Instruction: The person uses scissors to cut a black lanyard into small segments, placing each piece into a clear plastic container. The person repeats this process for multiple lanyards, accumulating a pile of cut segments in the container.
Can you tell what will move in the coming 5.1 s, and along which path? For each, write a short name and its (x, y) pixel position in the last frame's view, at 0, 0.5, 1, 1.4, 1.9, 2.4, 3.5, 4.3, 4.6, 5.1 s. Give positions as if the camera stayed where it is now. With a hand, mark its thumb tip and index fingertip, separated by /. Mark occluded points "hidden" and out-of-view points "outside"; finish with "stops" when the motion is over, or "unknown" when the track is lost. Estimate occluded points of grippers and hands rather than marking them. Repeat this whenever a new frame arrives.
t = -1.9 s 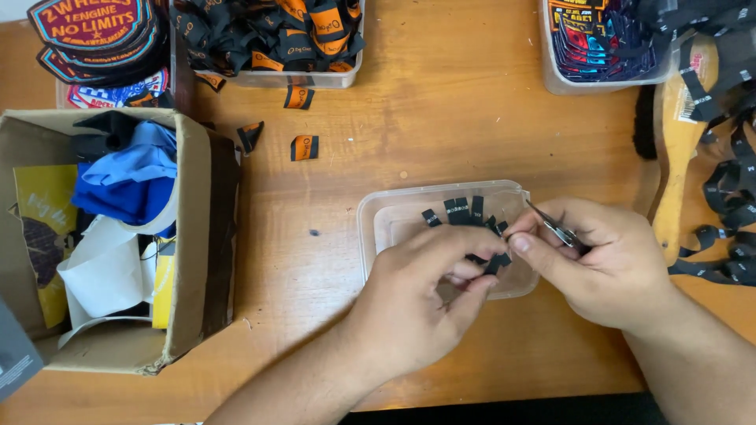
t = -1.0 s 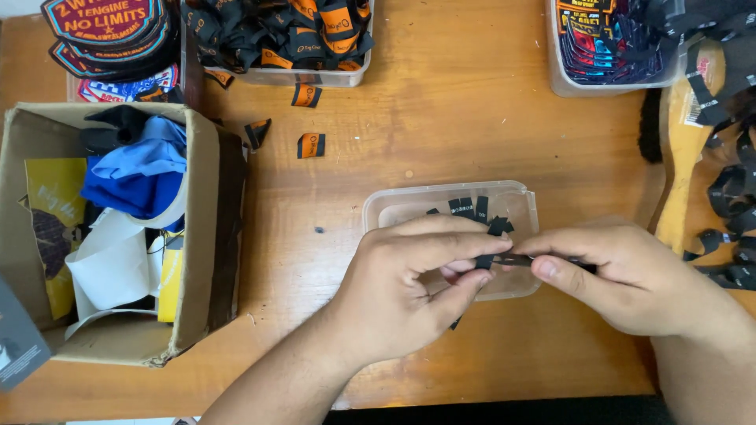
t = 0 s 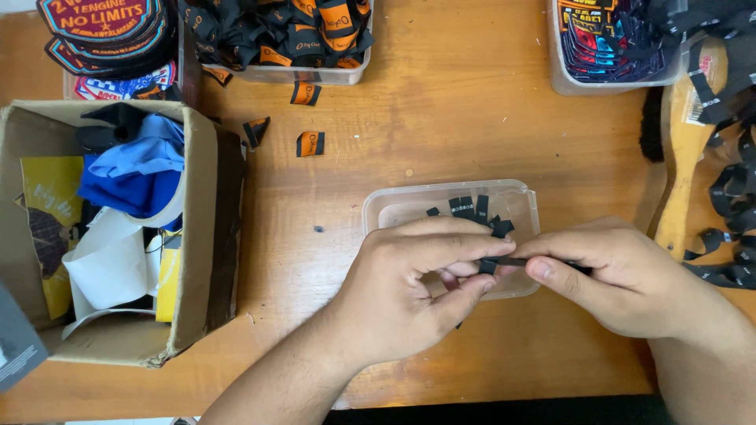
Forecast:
small black scissors: (522, 261) (522, 262) (521, 263) (536, 252) (540, 255) (567, 229) (528, 257) stops
short black lanyard strip: (487, 266) (487, 267) (486, 268) (479, 256) (491, 265) (503, 262) (483, 258) (486, 265) stops
left hand: (487, 276)/(509, 247) (486, 277)/(510, 249) (485, 276)/(511, 246) (473, 269)/(501, 230) (489, 271)/(498, 193) (489, 273)/(517, 257) (486, 265)/(511, 240) (487, 275)/(513, 246) stops
right hand: (532, 269)/(499, 258) (532, 270)/(497, 259) (530, 273)/(501, 265) (554, 257)/(522, 252) (505, 271)/(500, 260) (528, 235)/(526, 239) (546, 265)/(507, 248) (537, 270)/(499, 250) stops

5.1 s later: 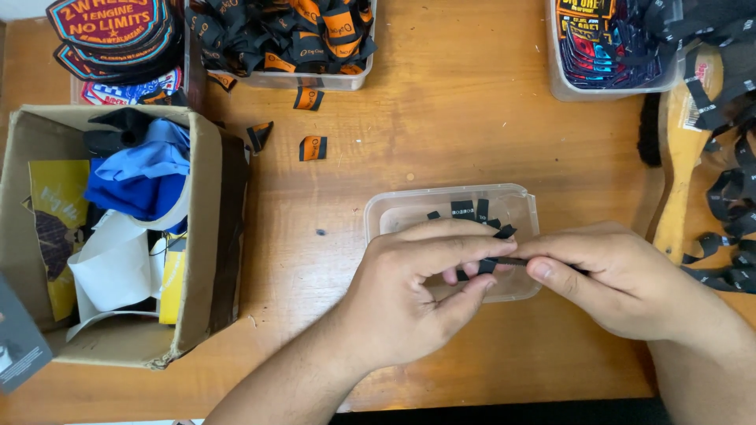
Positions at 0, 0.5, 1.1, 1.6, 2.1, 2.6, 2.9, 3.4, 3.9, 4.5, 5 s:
small black scissors: (522, 261) (525, 259) (540, 253) (545, 251) (567, 231) (532, 255) (526, 260) stops
short black lanyard strip: (486, 266) (484, 264) (477, 252) (493, 265) (499, 265) (483, 251) (486, 259) stops
left hand: (486, 274)/(512, 249) (484, 274)/(510, 243) (477, 260)/(493, 222) (501, 277)/(495, 190) (492, 281)/(519, 263) (483, 261)/(502, 230) (488, 270)/(507, 240) stops
right hand: (537, 270)/(501, 253) (541, 268)/(508, 258) (560, 261)/(520, 245) (508, 266)/(505, 259) (529, 241)/(525, 237) (547, 265)/(511, 248) (543, 270)/(503, 258) (537, 269)/(499, 254) stops

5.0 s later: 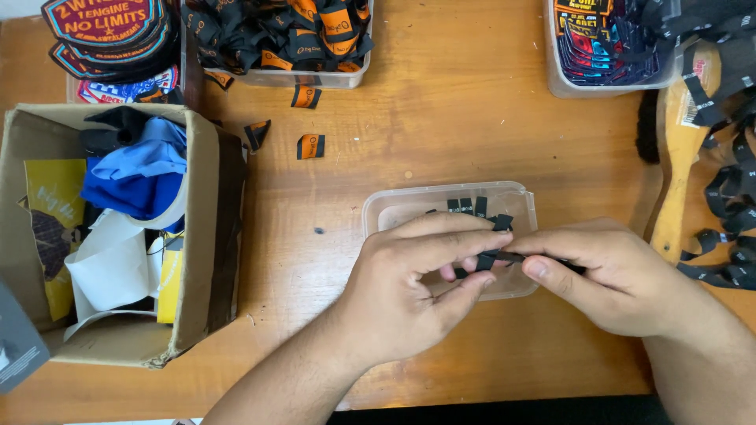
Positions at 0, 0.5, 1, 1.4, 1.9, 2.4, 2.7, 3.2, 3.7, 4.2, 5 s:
small black scissors: (520, 257) (536, 246) (542, 250) (560, 231) (525, 254) (519, 259) (517, 258) (515, 259) (515, 258) (541, 241) (613, 197)
short black lanyard strip: (484, 261) (479, 258) (492, 265) (498, 260) (482, 251) (485, 259) (485, 259) (485, 260) (485, 261) (472, 248) hidden
left hand: (486, 271)/(508, 240) (474, 267)/(497, 226) (498, 280)/(485, 214) (486, 277)/(517, 259) (480, 265)/(502, 232) (485, 269)/(507, 237) (484, 269)/(506, 237) (484, 271)/(504, 237) (485, 271)/(506, 234) (476, 258)/(494, 242) (471, 245)/(485, 235)
right hand: (531, 267)/(497, 253) (556, 253)/(520, 242) (508, 267)/(503, 256) (522, 242)/(523, 239) (541, 263)/(510, 260) (533, 267)/(498, 267) (530, 266)/(499, 268) (528, 266)/(497, 269) (526, 267)/(500, 272) (564, 247)/(525, 252) (576, 215)/(577, 195)

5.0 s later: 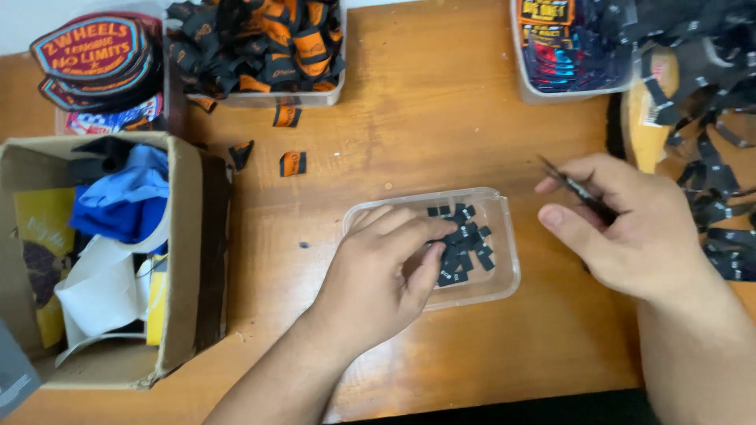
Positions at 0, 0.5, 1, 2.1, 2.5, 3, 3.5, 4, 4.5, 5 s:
small black scissors: (579, 191) outside (649, 361) (730, 240) (719, 328) (586, 320) (546, 298) (625, 282) (676, 300) (626, 296)
long black lanyard strip: (726, 236) (726, 236) (726, 236) (739, 219) (755, 238) (727, 236) (694, 230) (691, 229) (688, 227) (679, 230)
left hand: (439, 243)/(453, 233) (461, 285)/(466, 265) (470, 288)/(475, 275) (668, 374)/(686, 366) (661, 337)/(679, 291) (527, 323)/(530, 315) (396, 280)/(393, 282) (517, 286)/(495, 283) (630, 347)/(634, 300) (553, 314)/(586, 296)
right hand: (545, 211)/(546, 191) (714, 157)/(741, 185) (654, 302)/(654, 328) (707, 234)/(709, 222) (668, 326)/(673, 326) (552, 335)/(554, 319) (541, 304)/(539, 280) (615, 289)/(616, 256) (660, 295)/(653, 285) (623, 303)/(625, 282)

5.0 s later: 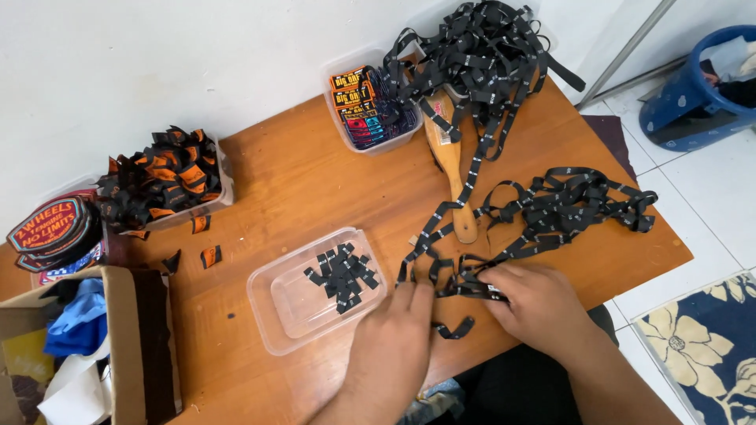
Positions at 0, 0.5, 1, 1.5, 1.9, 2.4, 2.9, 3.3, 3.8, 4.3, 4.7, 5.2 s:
small black scissors: (487, 292) (535, 275) (574, 249) (616, 274) (682, 242) (682, 275) (649, 232) (636, 269) (527, 265) (366, 275) (311, 275) (334, 292)
long black lanyard strip: (549, 218) (547, 215) (552, 217) (553, 222) (554, 222) (550, 223) (543, 216) (532, 219) (402, 290) (283, 333) (245, 292) (252, 319)
left hand: (411, 326)/(426, 304) (374, 217)/(375, 209) (416, 242)/(422, 229) (459, 281)/(473, 255) (382, 236)/(380, 242) (454, 281)/(472, 272) (405, 236)/(405, 237) (427, 259)/(423, 261) (353, 299)/(356, 281) (280, 328)/(297, 297) (252, 291)/(244, 277) (236, 307)/(215, 296)
right hand: (486, 298)/(482, 281) (512, 275)/(510, 271) (557, 248)/(546, 245) (587, 273)/(586, 285) (648, 240)/(652, 257) (654, 295)/(649, 309) (612, 235)/(619, 246) (554, 254)/(603, 204) (493, 266)/(492, 263) (340, 300)/(326, 268) (290, 309)/(285, 288) (314, 338)/(307, 307)

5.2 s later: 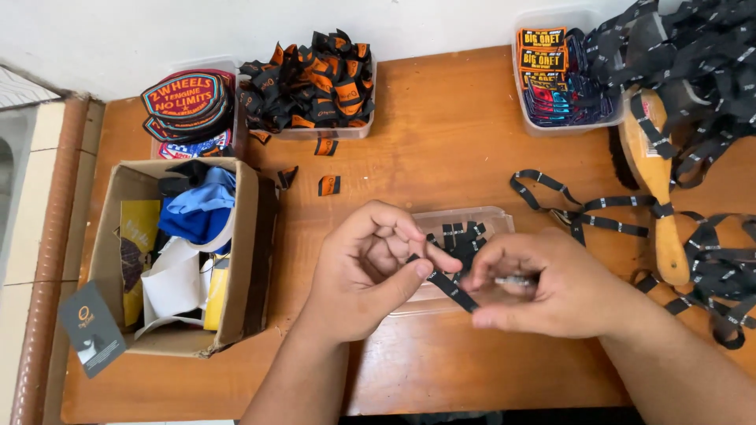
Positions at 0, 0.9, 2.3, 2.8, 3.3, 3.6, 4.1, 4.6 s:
small black scissors: (514, 281) (500, 242) (533, 237) (527, 238) (474, 293) (462, 295) (465, 284) (427, 293)
long black lanyard strip: (446, 286) (469, 331) (462, 311) (455, 299) (382, 321) (393, 322) (386, 320) (375, 301)
clear plastic container of cut segments: (446, 257) (446, 257) (446, 257) (446, 257) (446, 257) (454, 251) (439, 224) (439, 224)
left hand: (430, 264)/(418, 245) (455, 275)/(443, 188) (440, 250)/(463, 244) (452, 257)/(452, 261) (343, 263)/(341, 271) (379, 281)/(370, 291) (381, 276)/(381, 279) (396, 284)/(401, 289)
right hand: (472, 322)/(474, 285) (467, 263)/(479, 267) (492, 242)/(493, 246) (499, 243)/(486, 239) (449, 323)/(461, 285) (472, 302)/(483, 295) (472, 285)/(462, 312) (435, 300)/(424, 327)

